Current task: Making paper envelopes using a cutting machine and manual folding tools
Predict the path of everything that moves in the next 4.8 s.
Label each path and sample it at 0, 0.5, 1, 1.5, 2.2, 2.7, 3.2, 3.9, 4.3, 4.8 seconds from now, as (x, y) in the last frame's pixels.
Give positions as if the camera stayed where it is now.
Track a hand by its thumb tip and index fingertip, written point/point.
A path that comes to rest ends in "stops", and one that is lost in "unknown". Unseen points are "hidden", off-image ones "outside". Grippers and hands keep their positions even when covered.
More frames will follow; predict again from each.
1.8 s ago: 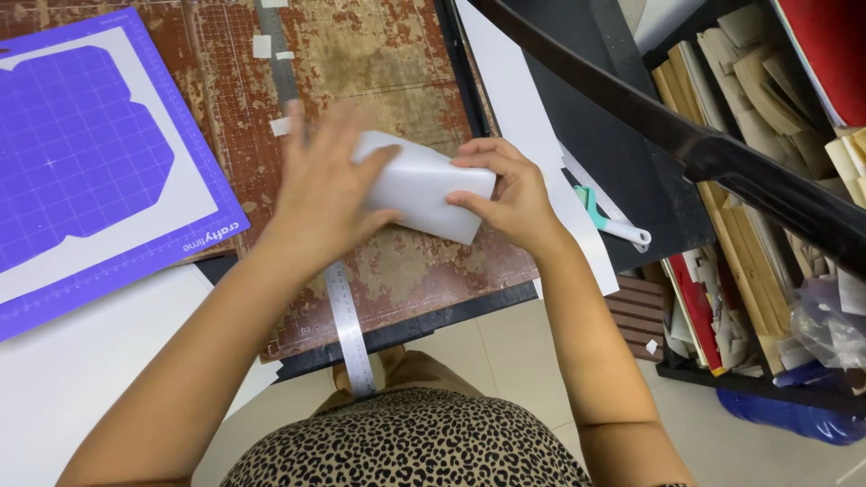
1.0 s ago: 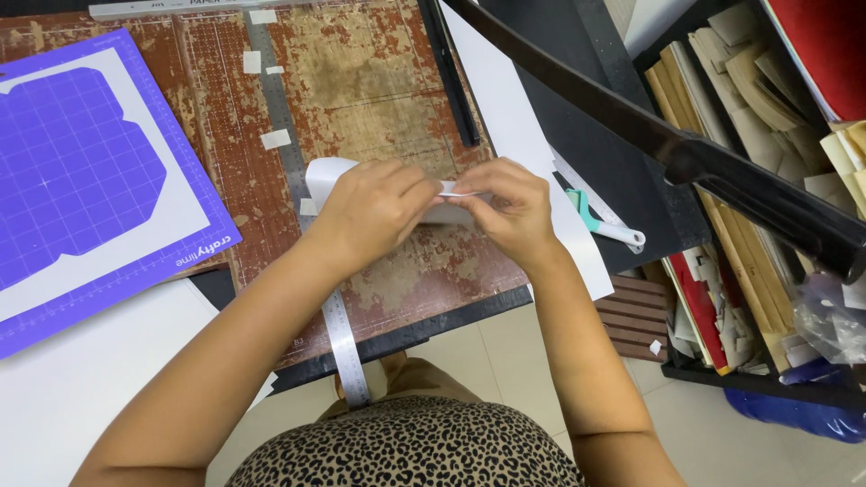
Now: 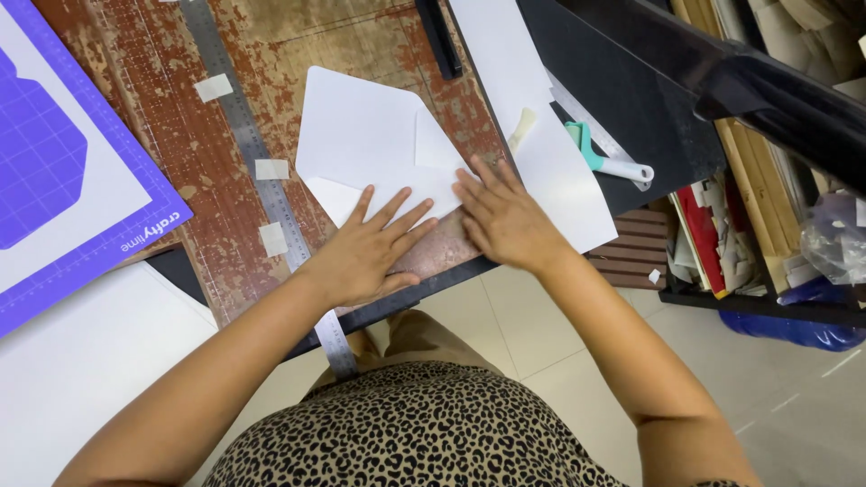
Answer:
white paper envelope: (376, 152) (377, 151) (377, 152) (343, 165) (333, 175) (329, 173) (333, 172) (342, 182) (346, 163) (359, 177)
cream bone folder: (521, 130) (521, 130) (521, 130) (485, 147) (435, 171) (432, 139) (426, 213) (481, 206) (473, 201) (473, 201)
left hand: (422, 282)/(432, 221) (422, 284)/(433, 222) (380, 313)/(404, 244) (406, 290)/(409, 238) (425, 241)/(423, 185) (425, 240)/(418, 181) (427, 231)/(414, 177) (423, 204)/(416, 103) (325, 71)/(318, 60) (318, 199)/(310, 169)
right hand: (461, 217)/(450, 190) (435, 264)/(434, 199) (464, 233)/(470, 174) (507, 132)/(527, 116) (446, 186)/(437, 158) (439, 154)/(435, 123) (433, 237)/(428, 203) (485, 229)/(478, 193) (448, 229)/(431, 191) (435, 207)/(418, 202)

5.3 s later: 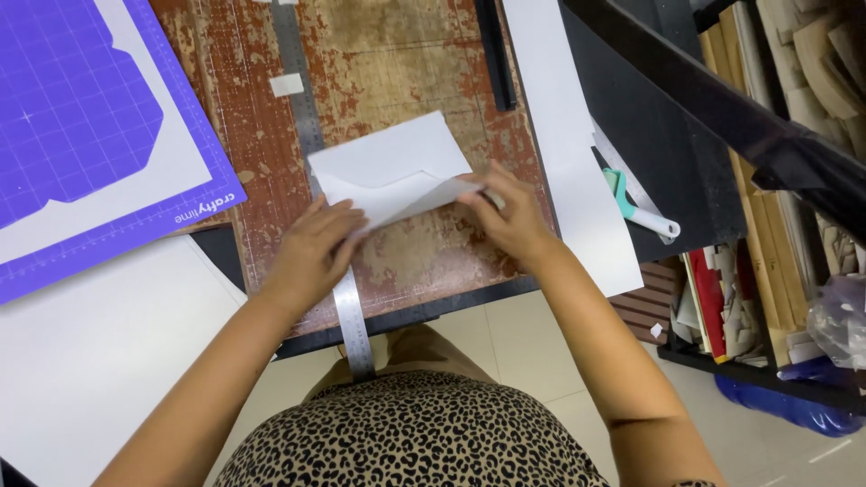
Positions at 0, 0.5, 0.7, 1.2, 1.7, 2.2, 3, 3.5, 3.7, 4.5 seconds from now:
white paper envelope: (392, 173) (373, 181) (379, 191) (381, 239) (383, 250) (402, 247) (401, 238) (397, 230) (395, 224) (408, 209)
left hand: (358, 240)/(365, 226) (309, 190)/(276, 171) (400, 236)/(371, 143) (432, 241)/(415, 172) (424, 236)/(409, 196) (404, 253)/(407, 201) (370, 232)/(334, 182) (353, 206)/(328, 181) (350, 198)/(327, 184) (360, 195)/(337, 191)
right hand: (460, 199)/(464, 192) (434, 191)/(437, 166) (430, 200)/(428, 181) (439, 197)/(440, 190) (434, 205)/(440, 176) (454, 200)/(462, 195) (482, 181)/(491, 193) (480, 182)/(487, 196) (479, 182)/(483, 184) (435, 199)/(432, 143)

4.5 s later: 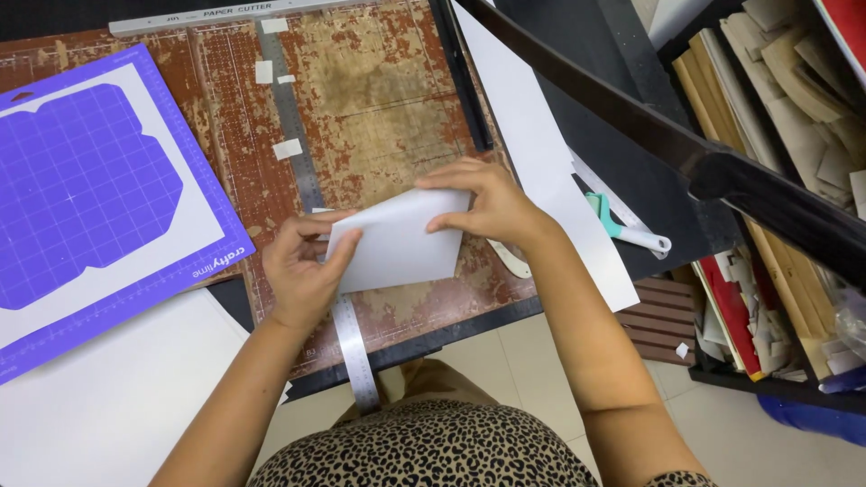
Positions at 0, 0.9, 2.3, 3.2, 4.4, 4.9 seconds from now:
white paper envelope: (399, 242) (396, 243) (407, 229) (434, 233) (401, 247) (393, 229)
left hand: (355, 233)/(334, 232) (412, 237)/(405, 206) (371, 250)/(376, 227) (424, 236)/(422, 233) (389, 246)/(380, 237) (442, 301)/(434, 277)
right hand: (423, 231)/(415, 182) (425, 233)/(431, 202) (445, 224)/(444, 213) (436, 230)/(437, 230) (421, 236)/(422, 225) (441, 256)/(419, 238)

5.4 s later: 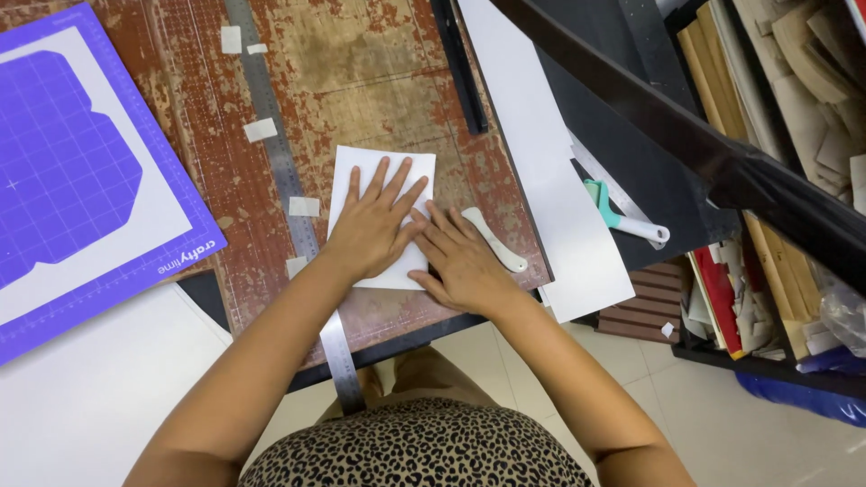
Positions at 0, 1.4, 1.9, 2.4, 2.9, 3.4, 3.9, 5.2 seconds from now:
white paper envelope: (383, 216) (386, 234) (410, 225) (390, 227) stops
cream bone folder: (494, 239) (494, 239) (494, 239) (494, 239) (494, 239) (494, 239) (494, 239) (436, 182)
left hand: (426, 224)/(424, 182) (360, 190)/(368, 168) (445, 248)/(431, 185) (427, 235)/(429, 193) (422, 212)/(429, 177) (432, 219)/(433, 181) (442, 239)/(432, 181) (444, 245)/(420, 176)
right hand: (406, 276)/(408, 232) (394, 255)/(419, 181) (453, 215)/(499, 189) (438, 244)/(416, 209) (394, 286)/(395, 236) (401, 317)/(399, 256) (416, 339)/(408, 278) (439, 204)/(431, 177)

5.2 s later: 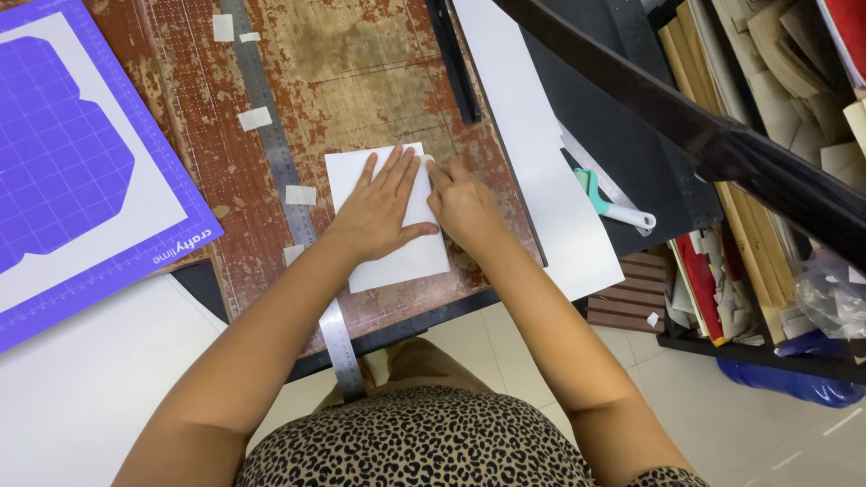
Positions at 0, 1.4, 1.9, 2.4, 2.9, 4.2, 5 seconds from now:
white paper envelope: (387, 216) (389, 226) (391, 228) (389, 224) (382, 224) (394, 238) (295, 282)
cream bone folder: (434, 169) (453, 257) (477, 276) (449, 229) (429, 157) (497, 218) hidden
left hand: (444, 230)/(419, 163) (444, 251)/(428, 168) (446, 252)/(429, 169) (445, 252)/(426, 166) (440, 256)/(419, 166) (419, 210)/(385, 144) outside
right hand: (437, 192)/(429, 165) (462, 281)/(451, 255) (488, 304)/(475, 283) (459, 253)/(447, 228) (439, 176)/(426, 151) (497, 246)/(493, 217) (402, 162)/(404, 161)

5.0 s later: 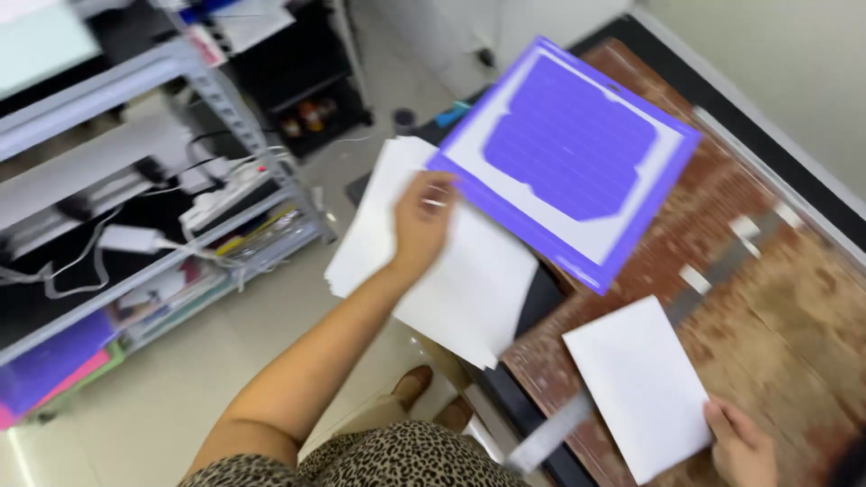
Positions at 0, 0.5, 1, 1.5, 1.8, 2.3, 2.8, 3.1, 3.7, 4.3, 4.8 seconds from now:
white paper envelope: (640, 387) (575, 321) (575, 321) (575, 321) (575, 321) (604, 343) (613, 366) (611, 370) (615, 377) (611, 381) (611, 360)
white card with red flower print: hidden outside outside outside (404, 224) outside outside outside (805, 420) (732, 394) (703, 414)
left hand: (452, 190)/(455, 181) outside outside (9, 227)/outside (402, 266)/(399, 253) (563, 350)/(571, 313) (572, 362)/(596, 323) (569, 366)/(601, 348) (569, 363)/(663, 384) (565, 367)/(612, 310) (614, 335)/(610, 325)

